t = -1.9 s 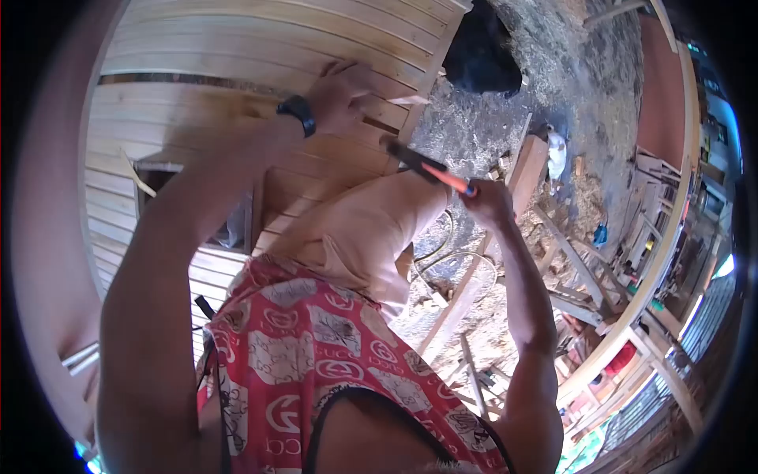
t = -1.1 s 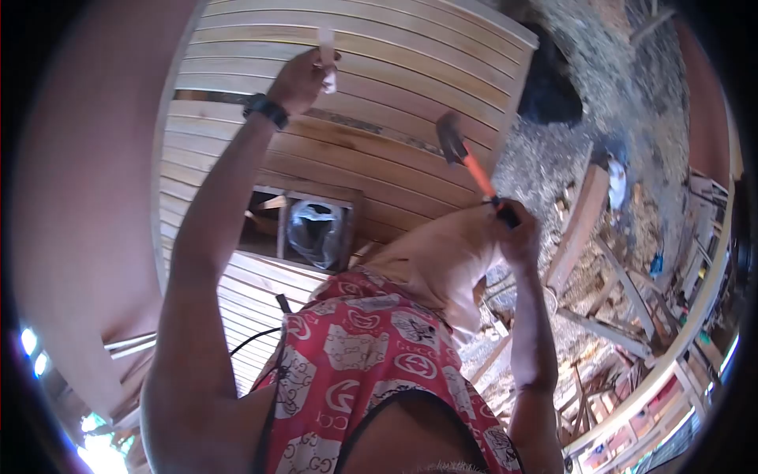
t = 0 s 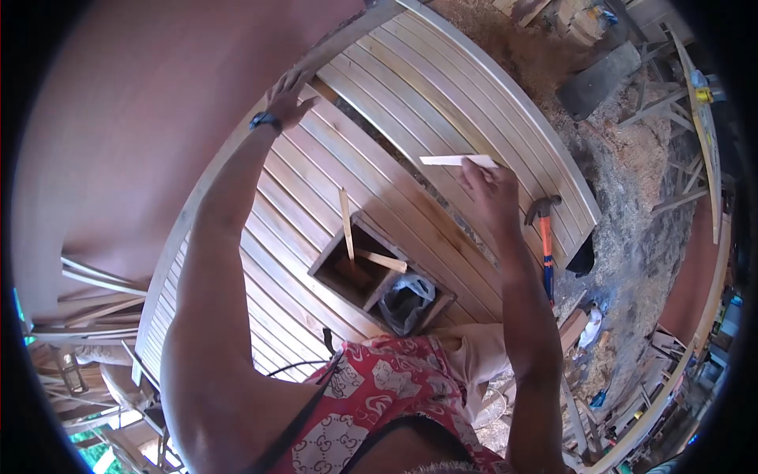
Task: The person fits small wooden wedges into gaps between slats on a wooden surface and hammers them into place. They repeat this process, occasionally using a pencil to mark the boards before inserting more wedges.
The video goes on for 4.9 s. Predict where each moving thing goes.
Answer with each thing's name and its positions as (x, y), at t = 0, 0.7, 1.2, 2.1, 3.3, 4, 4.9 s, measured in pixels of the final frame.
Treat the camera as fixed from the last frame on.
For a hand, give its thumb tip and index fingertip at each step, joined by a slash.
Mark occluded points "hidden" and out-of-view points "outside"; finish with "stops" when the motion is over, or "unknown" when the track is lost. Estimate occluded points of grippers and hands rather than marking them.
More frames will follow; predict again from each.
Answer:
claw hammer with orange and blue handle: (546, 246) hidden hidden (546, 250) (540, 246) (482, 242) (467, 261)
small pale wooden wedge: (457, 160) (336, 51) (335, 55) hidden (339, 58) stops
left hand: (317, 99)/(307, 70) (320, 95)/(324, 73) (320, 94)/(325, 73) (332, 97)/(326, 85) (414, 299)/(408, 293) (328, 109)/(327, 101) (316, 102)/(317, 94)
right hand: (468, 163)/(462, 166) (342, 48)/(357, 60) (337, 58)/(349, 62) (527, 287)/(536, 275) (528, 281)/(528, 282) (496, 287)/(497, 283) (463, 299)/(467, 292)

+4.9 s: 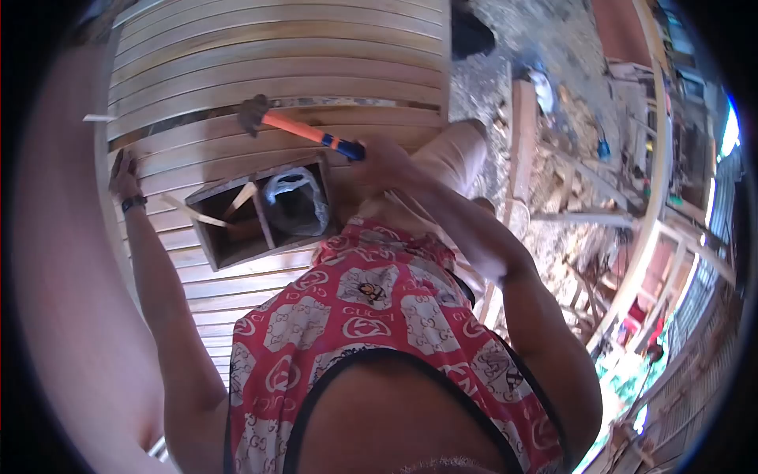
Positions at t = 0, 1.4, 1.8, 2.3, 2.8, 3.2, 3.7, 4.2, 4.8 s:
claw hammer with orange and blue handle: (308, 133) (108, 134) (112, 130) (123, 120) (134, 99) (137, 90) (78, 115) (73, 129) (103, 126)
left hand: (128, 152)/(125, 146) (103, 137)/(101, 137) (105, 138)/(101, 136) (116, 141)/(107, 140) (144, 123)/(125, 116) (143, 121)/(124, 115) (140, 122)/(120, 117) stops
right hand: (354, 163)/(356, 153) (118, 152)/(136, 135) (122, 148)/(144, 131) (141, 138)/(159, 121) (149, 118)/(169, 106) (160, 103)/(171, 88) (101, 106)/(102, 96) (91, 117)/(91, 109) (114, 142)/(123, 126)

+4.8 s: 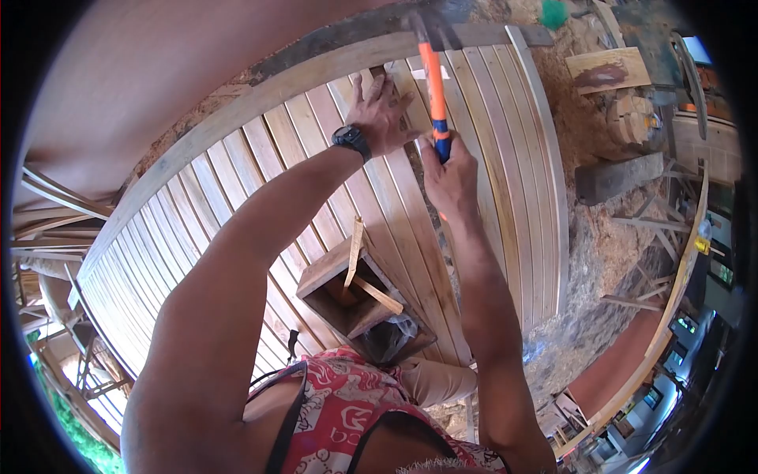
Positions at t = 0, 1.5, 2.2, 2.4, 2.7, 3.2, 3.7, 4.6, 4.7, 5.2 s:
claw hammer with orange and blue handle: (437, 107) (428, 109) (429, 108) (433, 119) (494, 298) (491, 388) (514, 317) (510, 324) stops
small pale wooden wedge: (424, 73) (424, 73) (424, 73) (424, 73) (424, 73) (483, 72) (497, 351) (484, 372) (485, 371) (482, 365)
long wooden slat: hidden hidden hidden hidden hidden hidden (450, 300) (462, 324) stops
left hand: (417, 129)/(412, 92) (417, 131)/(434, 110) (413, 130)/(434, 109) (412, 133)/(426, 118) (419, 111)/(403, 87) (474, 101)/(463, 92) (484, 350)/(484, 343) (435, 286)/(477, 272) (436, 285)/(475, 271) (436, 278)/(469, 272)
right hand: (421, 137)/(435, 140) (425, 137)/(436, 147) (422, 136)/(428, 152) (431, 165)/(445, 177) (492, 332)/(497, 340) (472, 406)/(474, 406) (499, 351)/(511, 344) (480, 367)/(483, 364) (480, 366)/(482, 362) (476, 360)/(477, 357)

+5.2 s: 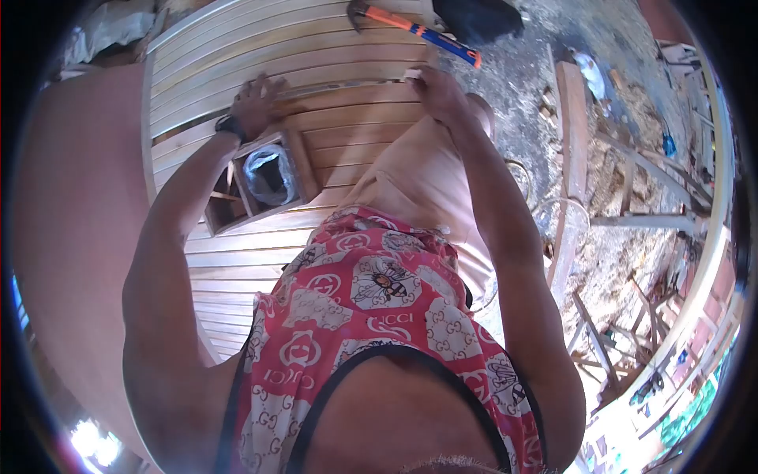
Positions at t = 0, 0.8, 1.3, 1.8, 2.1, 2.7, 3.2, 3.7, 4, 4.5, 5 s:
claw hammer with orange and blue handle: (416, 28) (416, 28) (416, 28) (416, 28) (416, 28) (416, 28) (416, 28) (416, 28) (416, 30) (429, 4) (549, 128)
long wooden slat: (310, 97) (281, 108) (264, 99) (263, 101) (264, 108) (309, 93) (302, 97) stops
left hand: (282, 114)/(283, 80) (230, 131)/(214, 114) (222, 120)/(207, 114) (219, 124)/(216, 113) (216, 122)/(219, 113) (288, 98)/(289, 79) (381, 97)/(399, 77) (381, 89)/(384, 72) (303, 152)/(287, 157) (253, 207)/(257, 203) (277, 172)/(277, 167)
right hand: (410, 80)/(416, 79) (412, 78)/(415, 74) (420, 76)/(422, 75) (421, 75)/(422, 73) (421, 78)/(421, 76) (427, 79)/(429, 67) (462, 74)/(461, 65) (455, 71)/(455, 64) (459, 52)/(458, 30) (448, 46)/(460, 39) (522, 149)/(529, 161)

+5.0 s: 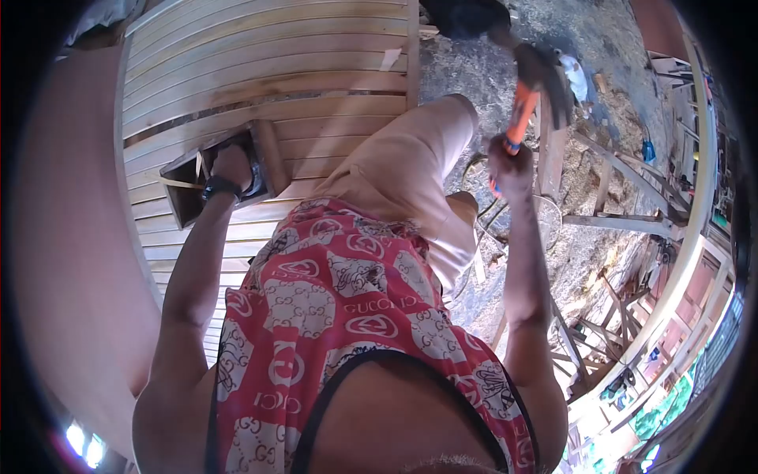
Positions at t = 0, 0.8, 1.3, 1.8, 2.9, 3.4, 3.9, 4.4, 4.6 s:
claw hammer with orange and blue handle: (519, 124) (468, 158) (468, 149) (468, 139) (449, 116) (464, 123) (488, 112) (502, 126) (468, 100)
left hand: (240, 161)/(241, 155) (212, 171)/(207, 168) (377, 96)/(377, 90) (392, 81)/(393, 76) (388, 85)/(391, 79) (359, 86)/(360, 73) stops
right hand: (485, 144)/(492, 157) (451, 195)/(457, 203) (447, 189)/(454, 196) (459, 166)/(468, 176) (449, 135)/(465, 142) (455, 141)/(470, 151) (470, 113)/(477, 113) (473, 112)/(470, 108) (474, 108)/(480, 110)

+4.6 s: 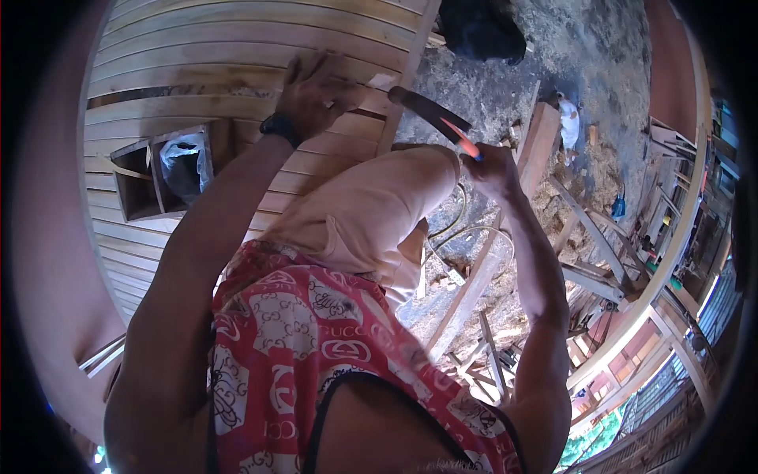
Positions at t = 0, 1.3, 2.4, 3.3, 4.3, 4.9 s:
claw hammer with orange and blue handle: (459, 137) (412, 146) (444, 156) (506, 160) (460, 145) (485, 137)
left hand: (352, 100)/(353, 84) (347, 101)/(355, 87) (350, 101)/(356, 84) (349, 103)/(352, 86) (354, 103)/(353, 84) (379, 96)/(384, 87)
right hand: (465, 158)/(470, 161) (445, 178)/(446, 150) (470, 181)/(478, 179) (474, 159)/(473, 152) (466, 148)/(470, 154) (474, 157)/(487, 167)

